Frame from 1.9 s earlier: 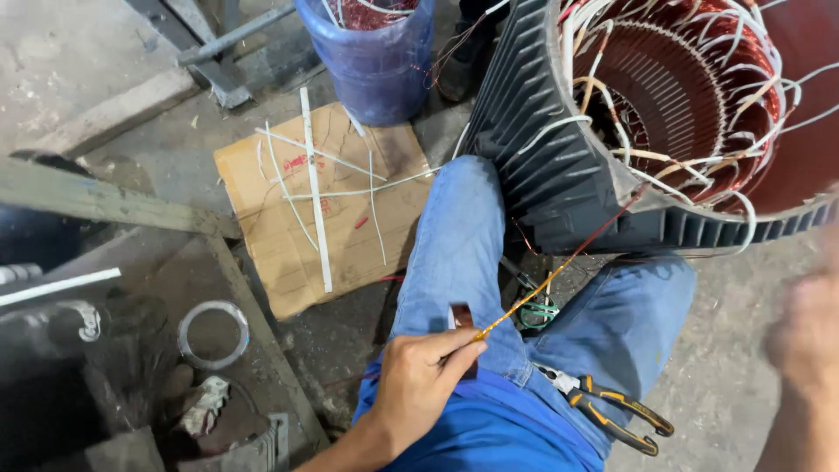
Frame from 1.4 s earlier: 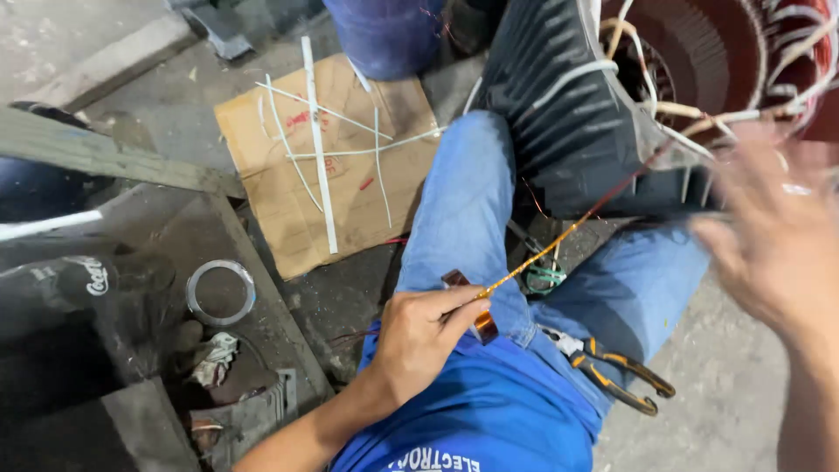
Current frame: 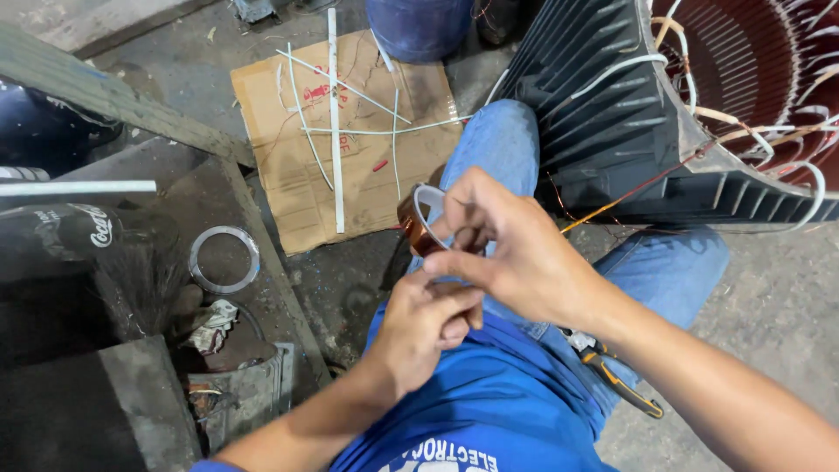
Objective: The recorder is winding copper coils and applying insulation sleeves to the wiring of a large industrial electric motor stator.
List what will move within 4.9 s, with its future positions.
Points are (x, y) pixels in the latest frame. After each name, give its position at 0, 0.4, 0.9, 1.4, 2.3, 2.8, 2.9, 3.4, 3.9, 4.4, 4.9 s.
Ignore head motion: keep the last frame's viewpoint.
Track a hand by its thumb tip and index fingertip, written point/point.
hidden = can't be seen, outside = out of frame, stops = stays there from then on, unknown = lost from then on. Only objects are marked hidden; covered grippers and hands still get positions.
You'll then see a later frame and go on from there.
amber polyimide tape roll: (427, 220) (481, 362) (480, 336) (468, 300) (446, 232) (445, 231) (443, 243) (435, 225) (479, 331) (456, 215) (443, 245)
twisted copper lead wire: (583, 220) (574, 239) (575, 233) (594, 206) (598, 204) (534, 239) (522, 246) (562, 214) (570, 215) (564, 217) (591, 205)
left hand: (471, 296)/(472, 290) (508, 289)/(524, 295) (501, 280)/(505, 266) (493, 257)/(492, 245) (482, 256)/(484, 213) (476, 251)/(481, 220) (482, 256)/(480, 235) (466, 288)/(474, 269) (490, 267)/(494, 264) (482, 263)/(484, 249) (480, 262)/(481, 255)
right hand: (433, 266)/(455, 232) (479, 423)/(497, 430) (505, 413)/(480, 394) (512, 268)/(506, 245) (514, 264)/(505, 251) (435, 201)/(425, 197) (417, 232)/(395, 209) (441, 308)/(442, 269) (500, 413)/(499, 411) (543, 313)/(531, 290) (506, 270)/(496, 249)

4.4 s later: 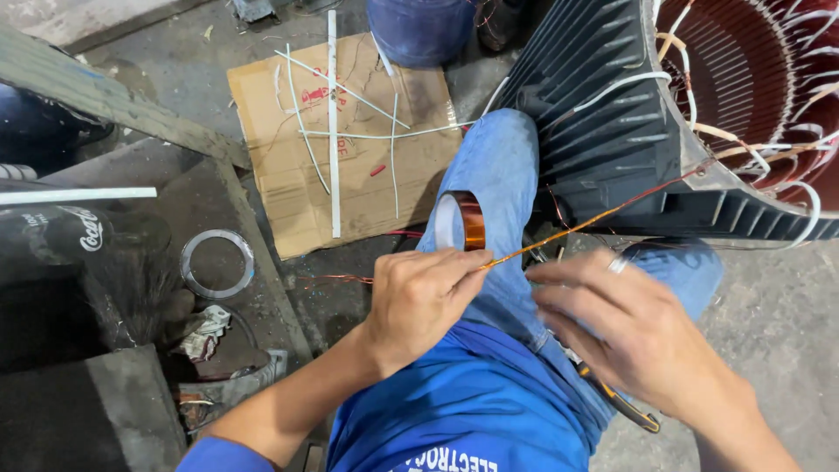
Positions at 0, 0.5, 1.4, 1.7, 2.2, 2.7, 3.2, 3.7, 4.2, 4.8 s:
amber polyimide tape roll: (459, 223) (445, 252) (433, 203) (464, 309) (473, 299) (459, 243) (454, 203) (494, 299) (455, 275) (504, 357)
twisted copper lead wire: (570, 231) (599, 221) (587, 210) (557, 235) (575, 232) (625, 216) (602, 214) (589, 241) (612, 236) (590, 263)
left hand: (483, 273)/(487, 259) (481, 272)/(482, 265) (471, 273)/(457, 260) (451, 278)/(475, 273) (478, 274)/(480, 269) (484, 261)/(486, 263) (462, 286)/(460, 274) (515, 303)/(541, 291) (495, 304)/(512, 289) (491, 311)/(528, 299)
right hand: (543, 327)/(532, 304) (508, 282)/(499, 260) (426, 234)/(452, 181) (481, 387)/(541, 393) (487, 360)/(484, 341) (455, 220)/(448, 210) (466, 274)/(487, 218) (484, 376)/(451, 350) (537, 335)/(552, 288) (496, 365)/(494, 346)

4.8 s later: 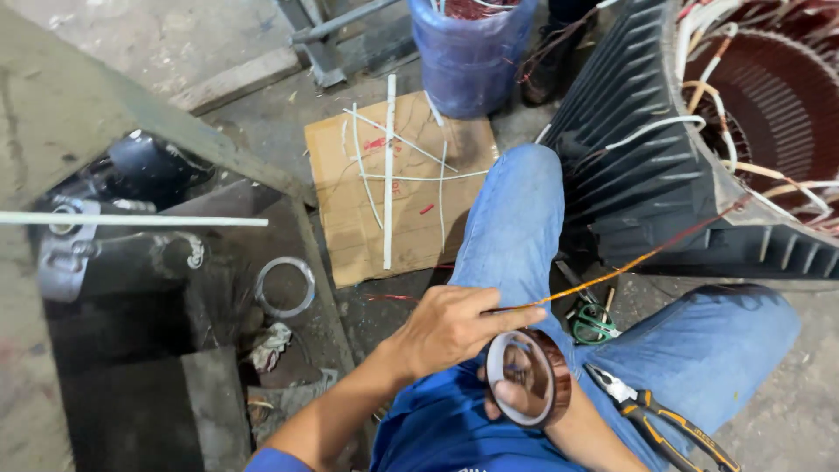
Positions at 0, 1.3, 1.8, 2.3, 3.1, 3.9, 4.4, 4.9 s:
amber polyimide tape roll: (527, 378) hidden hidden (472, 184) hidden (471, 200) (434, 247) (446, 269)
twisted copper lead wire: (603, 278) hidden hidden (552, 256) (587, 192) (565, 184) (533, 208) (529, 221)
yellow and black handled scissors: hidden hidden hidden outside (705, 401) (666, 326) (595, 245) (579, 241)

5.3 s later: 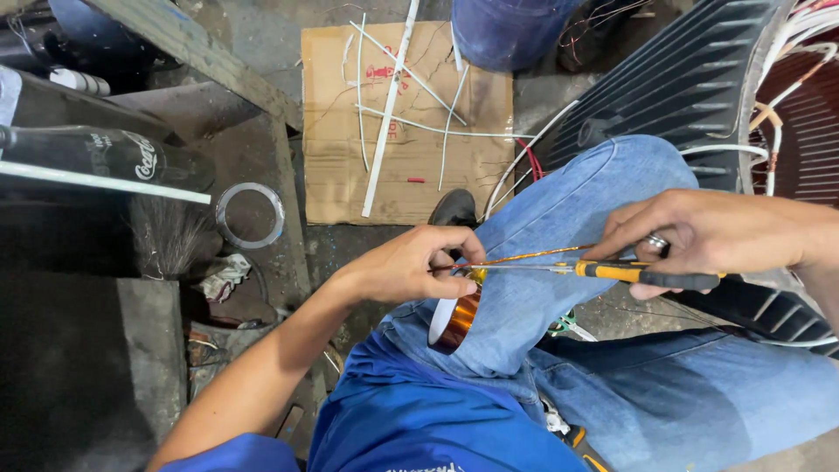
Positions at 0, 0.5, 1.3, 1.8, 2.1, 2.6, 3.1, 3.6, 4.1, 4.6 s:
amber polyimide tape roll: (455, 316) (449, 315) (443, 320) (415, 304) (323, 244) (230, 183) (270, 206) stops
twisted copper lead wire: (537, 254) (534, 252) (534, 255) (506, 259) (509, 247) (530, 238) (636, 339) (628, 323) (661, 343) (672, 336)
yellow and black handled scissors: (590, 269) (585, 264) (598, 278) (566, 255) (550, 248) (559, 243) (680, 466) (689, 468) outside outside
left hand: (464, 290)/(472, 273) (462, 290)/(474, 271) (454, 302)/(485, 248) (411, 291)/(422, 271) (358, 245)/(326, 210) (292, 179)/(275, 179) (528, 367)/(539, 348) (510, 347)/(518, 344) (508, 377)/(518, 367) (496, 359)/(500, 373)
right hand: (640, 282)/(585, 275) (631, 283)/(585, 274) (649, 297)/(598, 286) (587, 304)/(568, 247) (567, 292)/(560, 241) (559, 289)/(558, 236) outside outside/(716, 471) (527, 381)/(521, 357) (547, 357)/(537, 330)

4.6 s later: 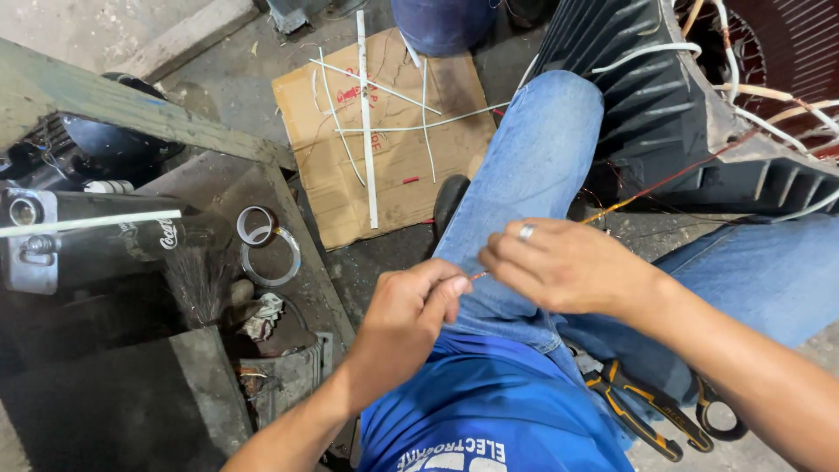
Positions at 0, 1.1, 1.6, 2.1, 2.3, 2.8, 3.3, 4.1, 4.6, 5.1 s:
twisted copper lead wire: (610, 210) (505, 261) (609, 122) (646, 88) (651, 182) (649, 191) (584, 128) outside outside outside
long white insulation sleeve: (85, 223) (85, 223) (85, 223) (85, 223) (85, 223) (85, 223) (85, 223) (297, 196) (457, 176) (640, 143)
left hand: (457, 285)/(468, 298) (390, 336)/(411, 306) (356, 176)/(400, 131) (433, 176)/(428, 145) (530, 193)/(511, 177) (540, 206)/(581, 164) (318, 241)/(329, 235) unknown
right hand: (505, 269)/(486, 246) (552, 250)/(525, 230) (782, 129)/(777, 108) (715, 162)/(745, 82) (635, 187)/(710, 88) (694, 194)/(707, 133) (717, 167)/(653, 133) (686, 250)/(685, 232) outside outside

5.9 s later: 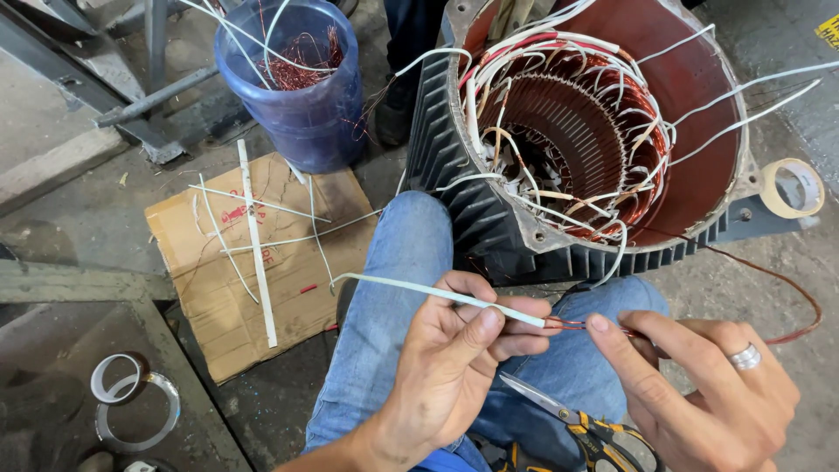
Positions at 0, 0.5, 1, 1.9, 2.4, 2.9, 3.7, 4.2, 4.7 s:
twisted copper lead wire: (810, 325) (801, 332) (818, 349) (788, 343) (787, 341) (782, 343) (775, 348) stops
long white insulation sleeve: (433, 291) (431, 286) (278, 259) (427, 296) (434, 305) (414, 307) (409, 317) (421, 308) (407, 323)
left hand: (492, 314)/(489, 295) (499, 303)/(485, 281) (525, 273)/(526, 271) (493, 328)/(505, 311) (494, 329)/(513, 318) (495, 330)/(504, 314) (498, 335)/(505, 323) (492, 332)/(504, 326) (494, 336)/(497, 317)
right hand: (622, 333)/(594, 325) (622, 323)/(598, 318) (667, 355)/(640, 343) (612, 353)/(585, 340) (616, 365)/(585, 338) (612, 354)/(583, 333) (598, 348)/(575, 356) (598, 341)/(582, 351) (595, 341)/(577, 351)

